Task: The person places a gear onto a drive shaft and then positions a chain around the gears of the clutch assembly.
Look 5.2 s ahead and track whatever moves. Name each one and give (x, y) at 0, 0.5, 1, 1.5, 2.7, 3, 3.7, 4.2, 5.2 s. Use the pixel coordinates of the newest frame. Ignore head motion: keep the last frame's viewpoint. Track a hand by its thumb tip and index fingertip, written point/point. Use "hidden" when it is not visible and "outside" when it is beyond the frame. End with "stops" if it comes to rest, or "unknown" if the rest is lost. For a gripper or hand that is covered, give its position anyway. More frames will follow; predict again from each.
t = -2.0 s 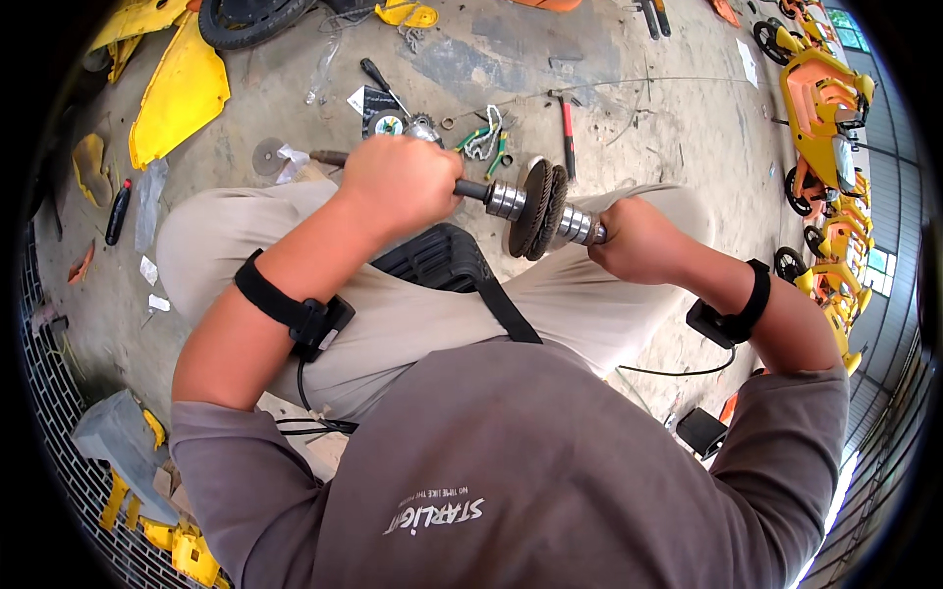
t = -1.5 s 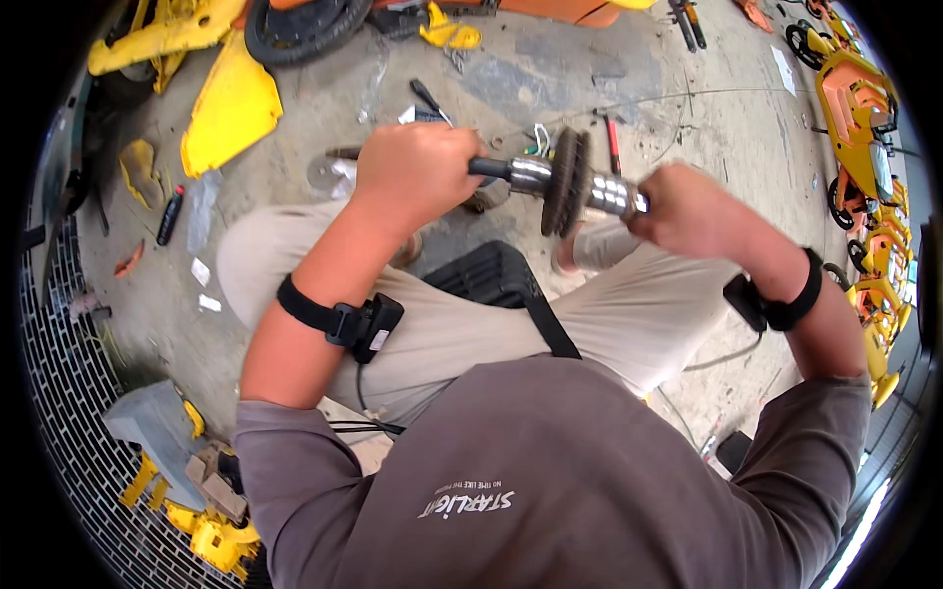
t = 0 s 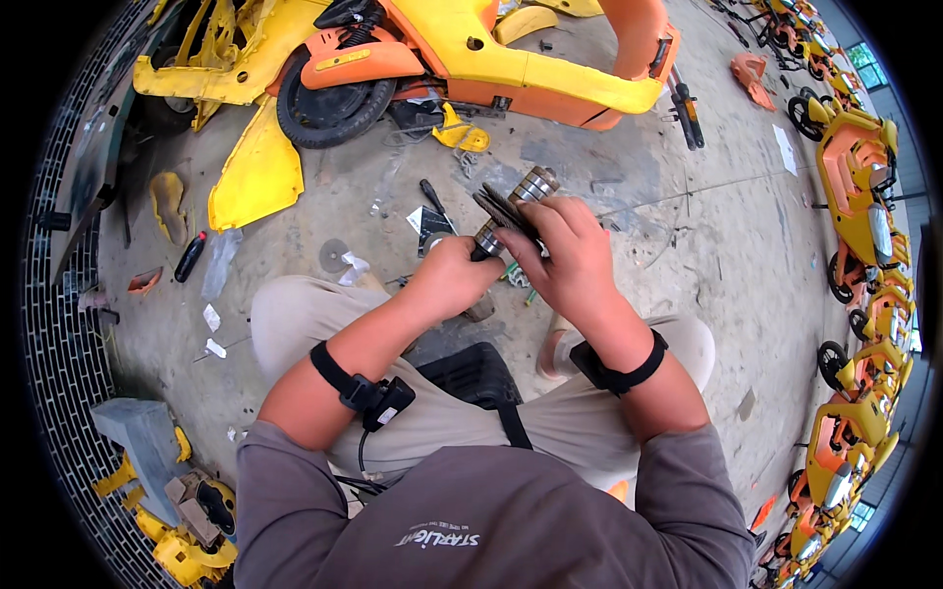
metal drive shaft with clutch discs: (501, 221) (433, 171) (239, 198) (372, 206) (392, 190) (408, 180) (443, 184) (482, 213) (506, 223)
small black sprocket gear: (470, 248) (470, 248) (470, 248) (469, 240) (517, 290) (523, 267) (556, 214) (546, 162) (501, 228)
silver roller chain loop: (516, 275) (516, 275) (516, 275) (516, 275) (516, 275) (535, 248) (517, 199) (511, 201) (460, 227)
left hand: (496, 265)/(484, 272) (444, 217)/(439, 233) (267, 173)/(275, 163) (392, 227)/(374, 194) (413, 206)/(411, 210) (425, 197)/(421, 199) (461, 208)/(458, 208) (482, 247)/(475, 234) (493, 255)/(480, 235)
right hand: (506, 239)/(522, 206) (555, 159)/(553, 169) (525, 273)/(528, 271) (465, 262)/(471, 242) (505, 297)/(526, 291) (508, 275)/(523, 270) (576, 212)/(554, 199) (576, 136)/(536, 132) (520, 181)/(509, 188)

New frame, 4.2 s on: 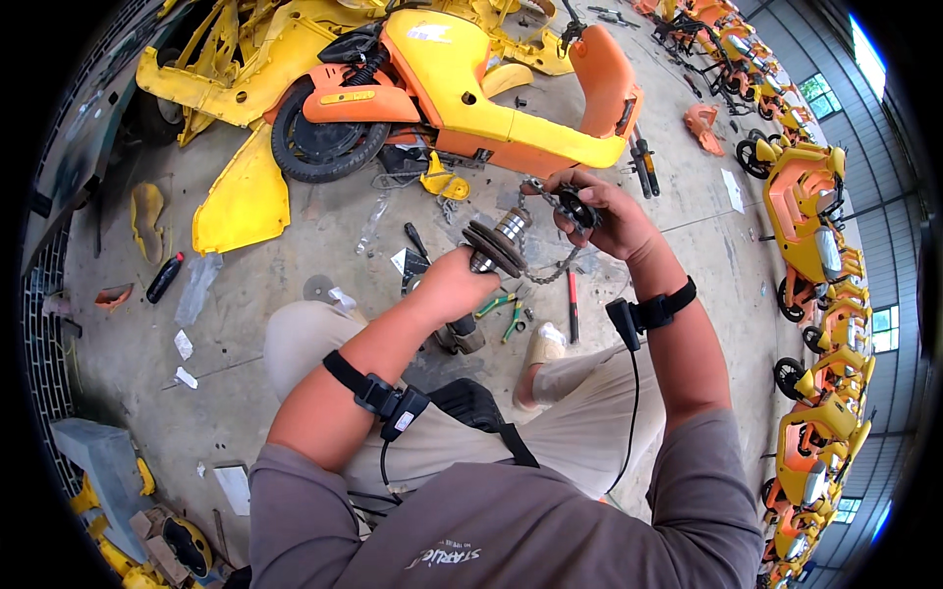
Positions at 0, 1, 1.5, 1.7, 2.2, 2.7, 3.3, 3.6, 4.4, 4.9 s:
metal drive shaft with clutch discs: (492, 252) (515, 260) (502, 246) (490, 241) (481, 255) (491, 255) (495, 256) (492, 257) (480, 255) (477, 256)
small black sprocket gear: (576, 209) (556, 252) (574, 288) (564, 292) (620, 284) (632, 270) (688, 265) (673, 259) (624, 266) (588, 274)
silver roller chain loop: (551, 236) (537, 245) (532, 265) (523, 259) (538, 268) (549, 262) (568, 260) (555, 260) (533, 259) (512, 261)
left hand: (494, 280)/(482, 270) (504, 287)/(491, 270) (505, 275)/(488, 263) (500, 270)/(491, 276) (490, 276)/(484, 284) (492, 268)/(495, 285) (493, 262)/(502, 280) (505, 273)/(497, 286) (500, 274)/(492, 280) (470, 251)/(477, 283)
right hand: (586, 191)/(551, 186) (550, 223)/(532, 229) (580, 285)/(572, 267) (567, 307)/(563, 278) (619, 294)/(599, 266) (610, 291)/(599, 262) (628, 290)/(615, 248) (611, 281)/(603, 243) (633, 263)/(603, 250) (607, 289)/(579, 249)

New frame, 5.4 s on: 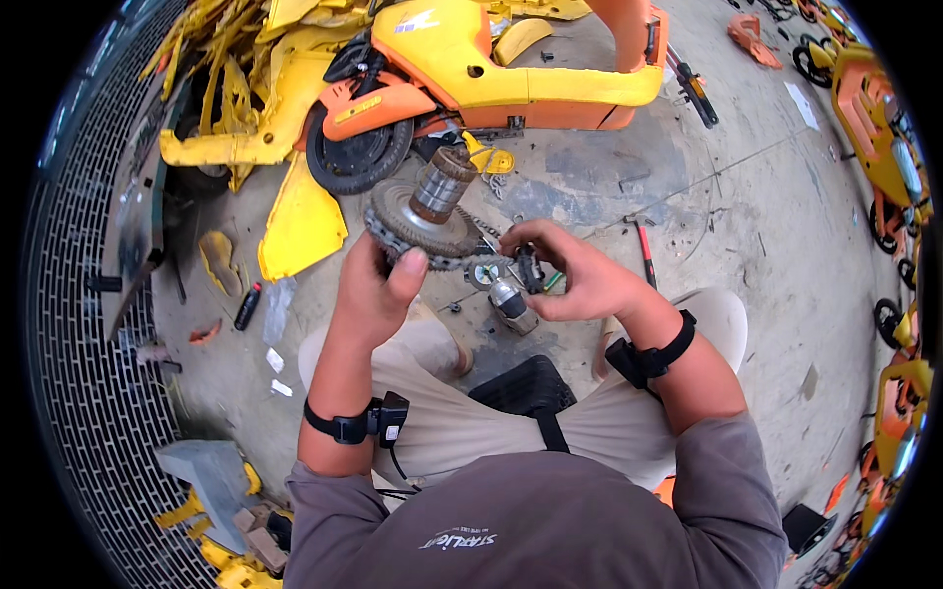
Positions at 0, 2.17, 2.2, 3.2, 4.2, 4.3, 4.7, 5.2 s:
metal drive shaft with clutch discs: (418, 228) (528, 203) (528, 202) (435, 226) (528, 222) (500, 215) (522, 235) (435, 252)
small black sprocket gear: (529, 269) (567, 315) (566, 315) (571, 306) (557, 348) (560, 343) (551, 363) (560, 317)
silver roller chain loop: (452, 258) (526, 326) (526, 327) (505, 348) (509, 336) (494, 331) (501, 338) (497, 342)
left hand: (422, 251)/(421, 228) (539, 301)/(485, 152) (539, 300)/(484, 152) (395, 343)/(377, 162) (503, 272)/(498, 151) (467, 253)/(472, 157) (495, 265)/(490, 189) (390, 308)/(396, 202)
right hand: (535, 303)/(509, 245) (592, 310)/(557, 257) (592, 313)/(554, 258) (616, 307)/(546, 252) (590, 346)/(545, 319) (598, 343)/(546, 316) (578, 357)/(538, 335) (578, 317)/(548, 306)

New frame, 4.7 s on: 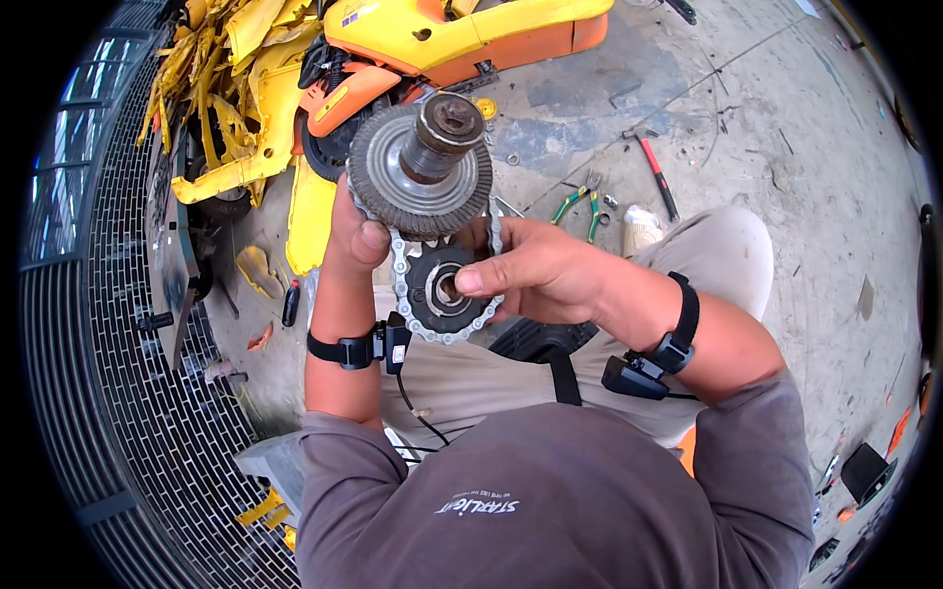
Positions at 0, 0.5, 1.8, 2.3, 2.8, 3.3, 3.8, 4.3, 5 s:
metal drive shaft with clutch discs: (420, 172) (366, 211) (409, 192) (470, 192) (462, 184) (448, 184) (445, 185) (453, 185) (452, 189)
small black sprocket gear: (445, 289) (474, 242) (501, 191) (500, 168) (528, 168) (530, 173) (523, 170) (527, 183) (523, 174)
silver roller chain loop: (401, 272) (424, 279) (448, 186) (479, 164) (490, 163) (481, 166) stops
left hand: (365, 207)/(398, 140) (321, 267)/(334, 179) (381, 187)/(423, 214) (438, 176)/(473, 219) (431, 173)/(469, 198) (416, 174)/(456, 199) (409, 178)/(461, 200) (470, 195)/(469, 214) (473, 207)/(468, 215)
right hand: (459, 277)/(438, 263) (484, 237)/(466, 233) (493, 202)/(493, 180) (496, 181)/(497, 160) (538, 178)/(533, 157) (540, 185)/(540, 168) (537, 181)/(531, 159) (548, 181)/(547, 178) (534, 187)/(528, 172)

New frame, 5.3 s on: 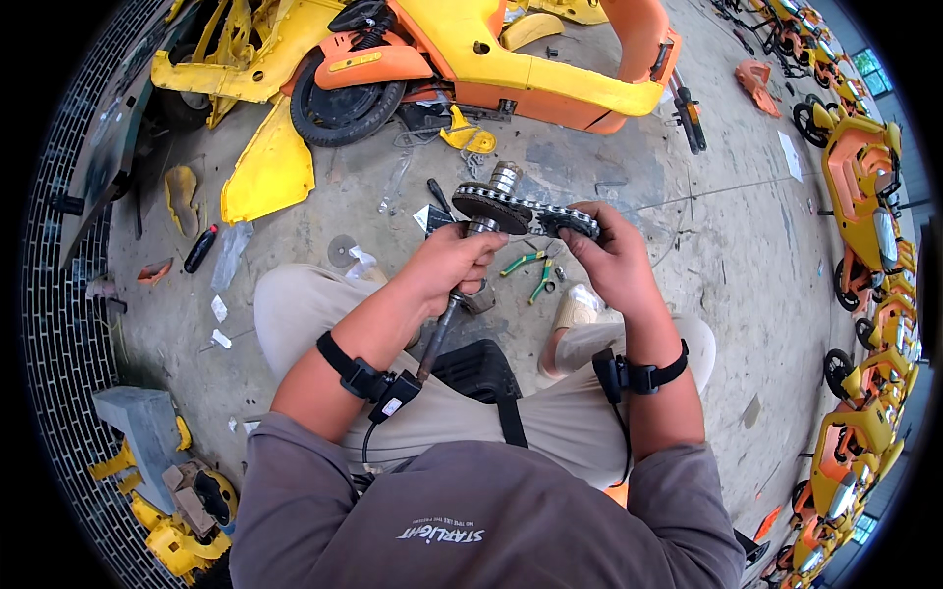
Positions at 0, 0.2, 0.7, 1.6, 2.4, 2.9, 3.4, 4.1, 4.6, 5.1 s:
metal drive shaft with clutch discs: (491, 214) (498, 210) (547, 243) (575, 227) (551, 213) (593, 214) (589, 219) (594, 234) (593, 227) (595, 221)
small black sprocket gear: (570, 224) (575, 221) (574, 223) (609, 221) (590, 188) (631, 189) (627, 196) stops
silver roller chain loop: (530, 206) (537, 201) (562, 214) (591, 218) (571, 182) (618, 195) (614, 200) (618, 211) (610, 192) (612, 188)
left hand: (504, 239)/(491, 245) (512, 234)/(497, 242) (536, 272)/(529, 260) (542, 294)/(531, 269) (539, 280)/(539, 278) (492, 242)/(484, 229) (478, 244)/(475, 230) (485, 251)/(479, 255) (484, 251)/(491, 272) (501, 262)/(493, 262)
right hand: (567, 237)/(568, 222) (572, 232)/(574, 215) (573, 236)/(581, 223) (611, 230)/(614, 216) (586, 198)/(590, 185) (632, 191)/(644, 194) (629, 199)/(641, 202) stops

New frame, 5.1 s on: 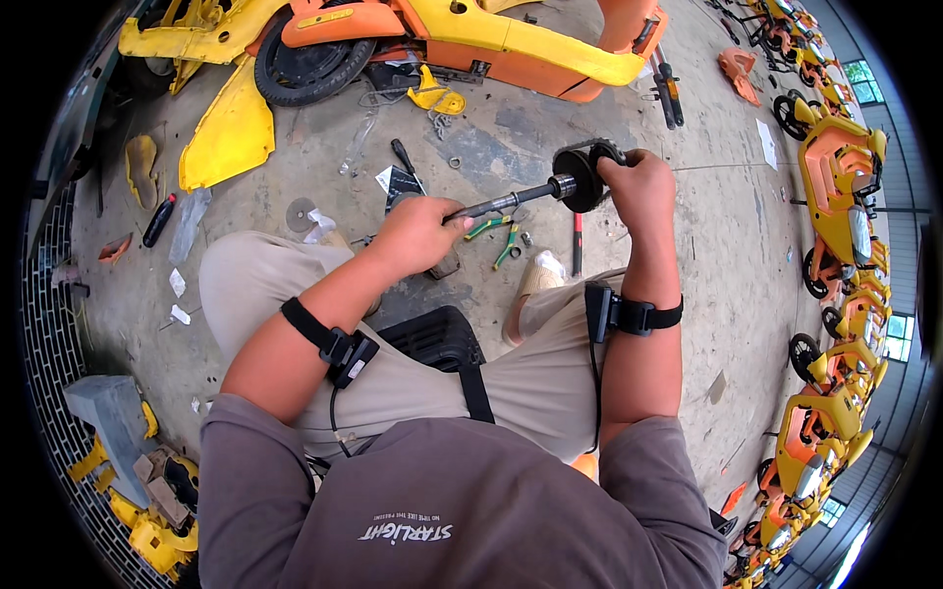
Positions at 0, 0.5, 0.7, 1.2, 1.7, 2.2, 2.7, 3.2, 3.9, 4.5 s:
metal drive shaft with clutch discs: (570, 183) (567, 177) (569, 184) (563, 178) (567, 185) (559, 170) (557, 187) (551, 184) (538, 159) (542, 134)
silver roller chain loop: (589, 150) (592, 142) (592, 144) (591, 142) (591, 145) (589, 143) (589, 174) (586, 168) (580, 158) (595, 140)
left hand: (467, 223)/(459, 222) (470, 212)/(462, 207) (470, 209)/(472, 241) (458, 209)/(449, 196) (476, 220)/(462, 240) (462, 205)/(449, 206) (474, 223)/(457, 225) (488, 225)/(451, 249) (477, 200)/(447, 235) (477, 186)/(440, 210)
right hand: (607, 163)/(618, 167) (613, 155)/(623, 160) (612, 156)/(623, 158) (610, 160)/(621, 163) (609, 161)/(619, 161) (607, 163)/(619, 159) (603, 167)/(620, 158) (604, 154)/(611, 147) (597, 184)/(610, 182) (607, 175)/(618, 173)

